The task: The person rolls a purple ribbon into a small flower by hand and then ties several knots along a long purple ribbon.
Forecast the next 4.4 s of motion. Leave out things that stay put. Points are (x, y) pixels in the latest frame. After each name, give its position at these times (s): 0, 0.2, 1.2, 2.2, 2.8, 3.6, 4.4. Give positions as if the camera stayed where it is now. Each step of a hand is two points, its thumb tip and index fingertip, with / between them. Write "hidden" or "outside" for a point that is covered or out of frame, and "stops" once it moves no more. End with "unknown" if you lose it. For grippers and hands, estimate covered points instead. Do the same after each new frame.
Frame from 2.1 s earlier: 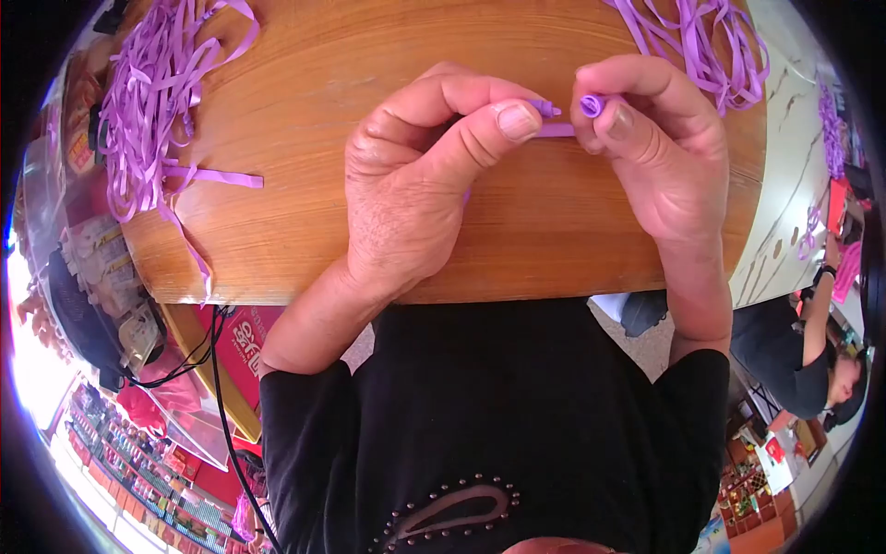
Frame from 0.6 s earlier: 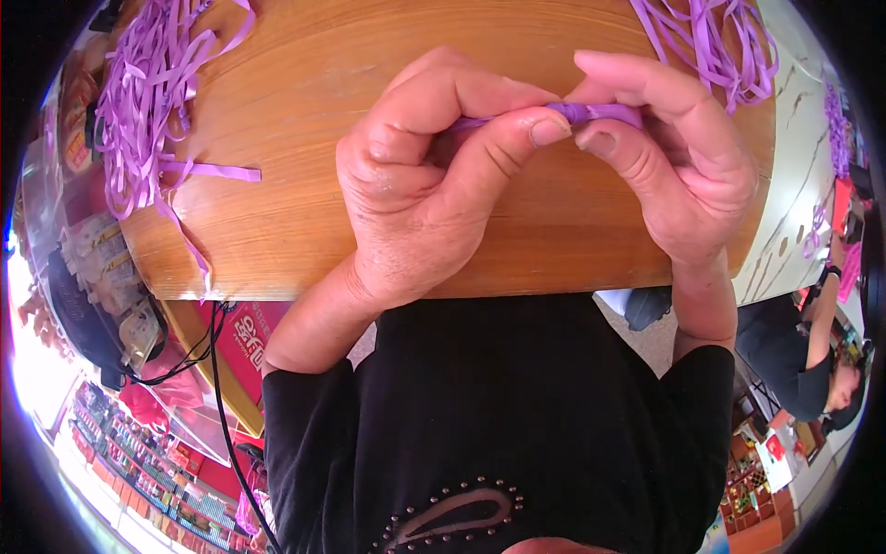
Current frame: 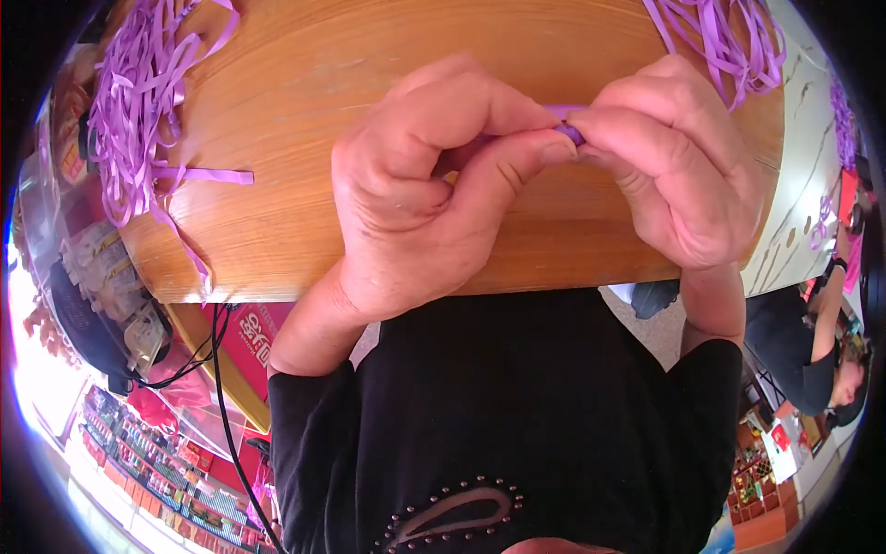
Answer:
purple ribbon with knotted ends: (569, 133) (583, 136) (585, 139) (586, 146) (581, 142) (589, 156) (588, 155)
left hand: (531, 138)/(539, 127) (549, 142)/(558, 136) (563, 152)/(568, 114) (552, 163)/(565, 120) (545, 162)/(563, 118) (568, 186)/(577, 146) (564, 171)/(570, 136)
right hand: (585, 144)/(593, 107) (595, 143)/(595, 106) (600, 153)/(603, 116) (600, 160)/(608, 121) (600, 158)/(605, 125) (606, 193)/(605, 147) (613, 178)/(600, 121)

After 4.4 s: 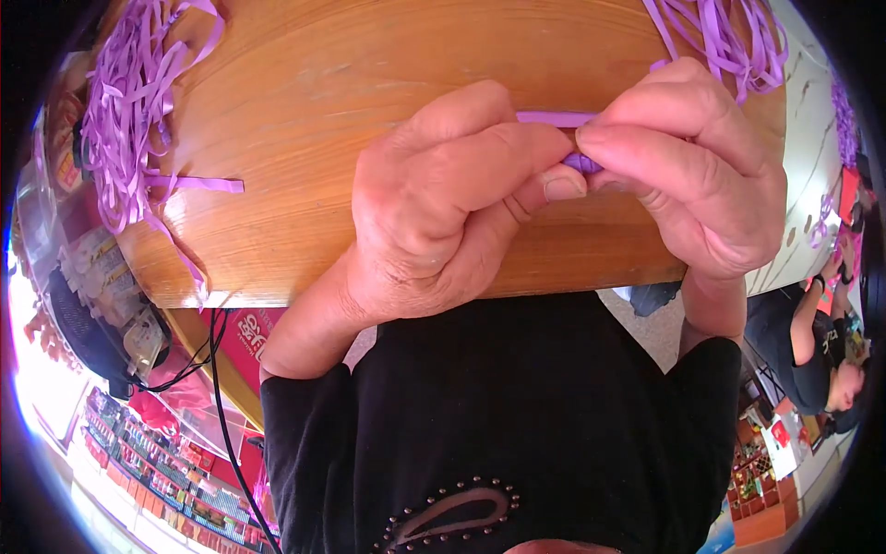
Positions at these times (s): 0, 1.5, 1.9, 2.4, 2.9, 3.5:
purple ribbon with knotted ends: (581, 163) (554, 118) (566, 135) outside hidden hidden
loose bunch of purple ribbons: (727, 39) (727, 39) (727, 39) (727, 39) (727, 39) (770, 61)
left hand: (557, 180)/(563, 143) (529, 143)/(532, 116) (567, 176)/(572, 138) (458, 63)/(444, 8) (422, 35)/(421, 5) (366, 33)/(374, 17)
right hand: (608, 186)/(594, 128) (644, 156)/(587, 84) (585, 157)/(580, 96) outside unknown

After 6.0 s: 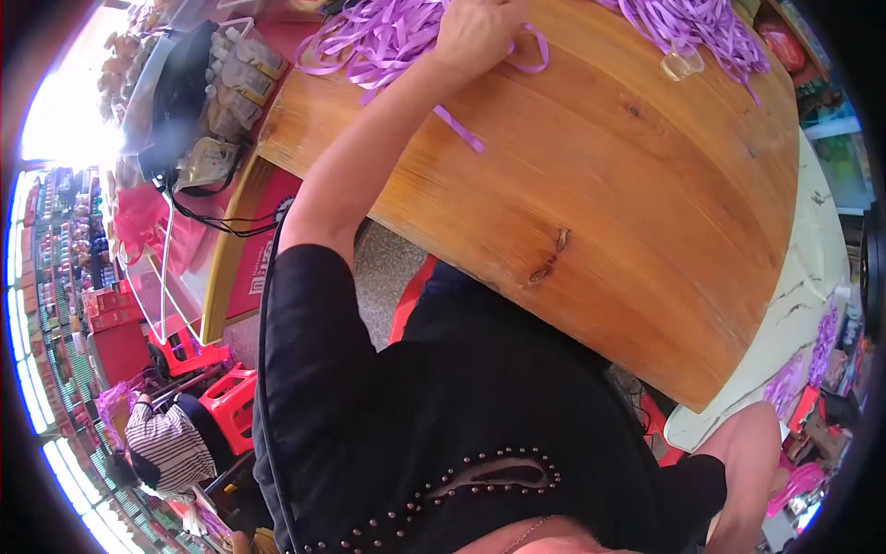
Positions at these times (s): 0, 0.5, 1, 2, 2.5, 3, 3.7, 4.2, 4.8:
long purple ribbon: hidden hidden hidden (602, 194) (738, 234) (659, 243) (695, 188) (591, 133) (722, 222)
left hand: (513, 24)/(531, 9) (544, 26)/(550, 9) (493, 28)/(505, 14) (747, 267)/(757, 247) (653, 69)/(686, 70) (675, 165)/(689, 153) (653, 150)/(660, 140) (718, 211)/(729, 196) (699, 183)/(703, 176)

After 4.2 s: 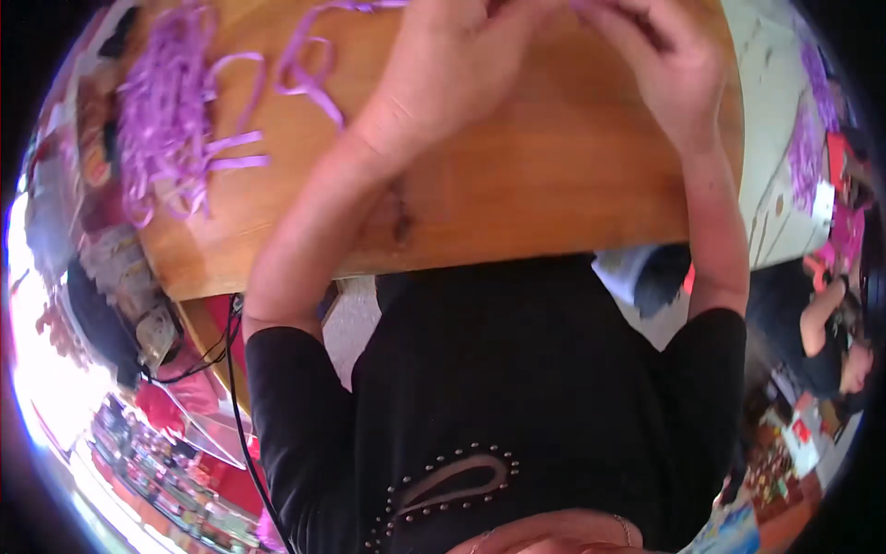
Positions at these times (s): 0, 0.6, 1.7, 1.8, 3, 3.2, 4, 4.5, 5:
long purple ribbon: (312, 69) (582, 10) (560, 12) (558, 12) (554, 28) (539, 15) (567, 9) (547, 10) (580, 23)
left hand: (559, 1)/outside outside (563, 27)/(559, 9) (564, 29)/(559, 9) (553, 22)/(542, 22) (540, 17)/(534, 14) (535, 13)/outside (517, 17)/(522, 3) (534, 30)/(545, 14)
right hand: (594, 13)/(590, 7) (683, 43)/(659, 37) (591, 43)/(572, 6) (589, 42)/(569, 7) (612, 29)/outside (585, 28)/outside (646, 56)/(643, 48) (611, 18)/(605, 2) (618, 25)/(614, 1)

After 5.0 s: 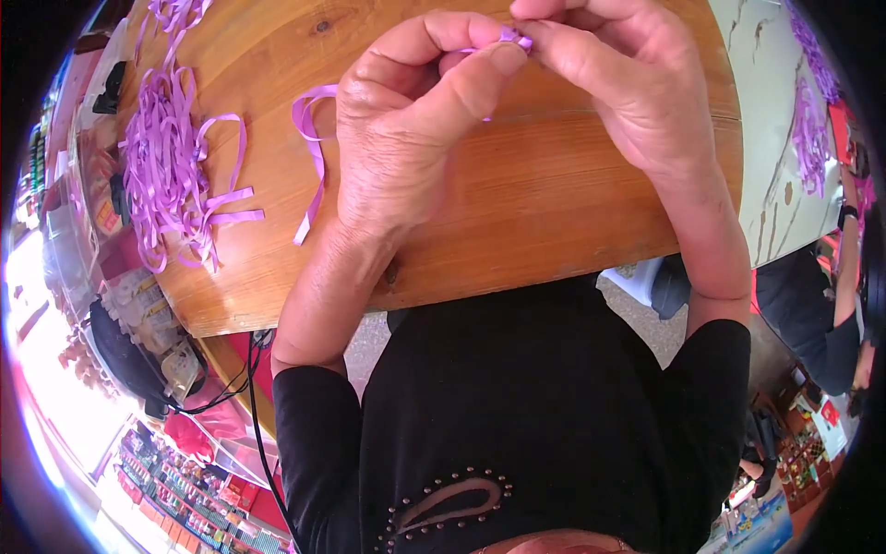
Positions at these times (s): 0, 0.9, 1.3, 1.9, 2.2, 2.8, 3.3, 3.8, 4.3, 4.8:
long purple ribbon: (515, 40) (518, 53) (510, 39) (501, 51) (480, 26) (430, 113) (388, 48) (317, 75) (278, 83) (317, 70)
left hand: (471, 58)/(483, 34) (511, 71)/(508, 46) (472, 48)/(472, 34) (472, 55)/(467, 41) (433, 36)/(431, 22) (229, 16)/outside (119, 151)/(125, 147) (474, 66)/(471, 12) (445, 42)/(433, 9) (532, 69)/(537, 56)
right hand: (553, 35)/(541, 6) (542, 35)/(547, 28) (600, 65)/(599, 60) (543, 65)/(543, 21) (547, 39)/(550, 1) (473, 175)/(422, 121) (654, 40)/(631, 15) (552, 89)/(531, 66) (599, 65)/(588, 40) (588, 47)/(569, 24)

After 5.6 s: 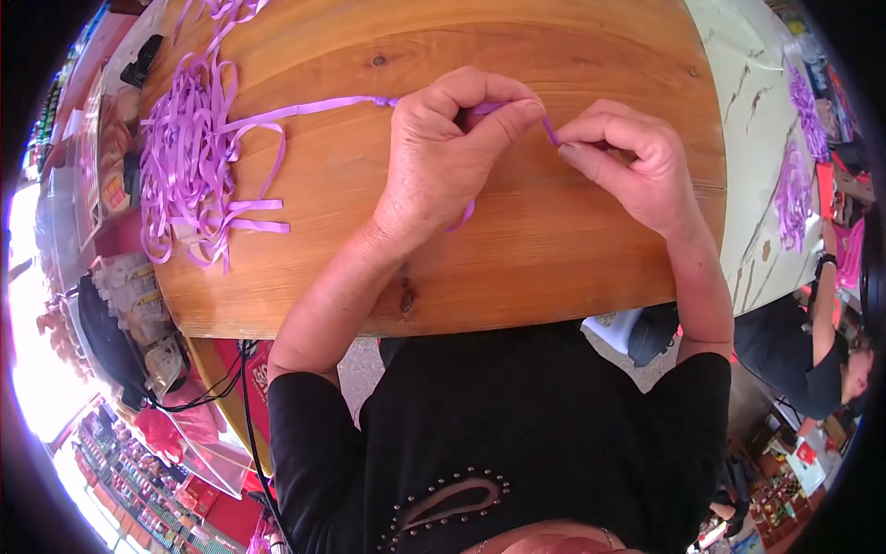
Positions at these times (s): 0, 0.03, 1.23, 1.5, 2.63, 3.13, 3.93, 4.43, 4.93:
long purple ribbon: (383, 102) (383, 102) (407, 107) (410, 108) (402, 111) (416, 111) (416, 109) (417, 109) (423, 107)
left hand: (529, 109)/(526, 107) (528, 109)/(526, 107) (547, 124)/(548, 114) (543, 118)/(547, 114) (525, 114)/(523, 97) (525, 121)/(529, 99) (541, 124)/(547, 104) (536, 113)/(547, 100) (555, 128)/(564, 109)
right hand: (575, 148)/(568, 140) (573, 149)/(566, 141) (563, 131)/(556, 96) (570, 131)/(556, 107) (576, 124)/(583, 113) (613, 146)/(603, 140) (589, 116)/(581, 121) (599, 121)/(601, 100) (603, 133)/(603, 122)

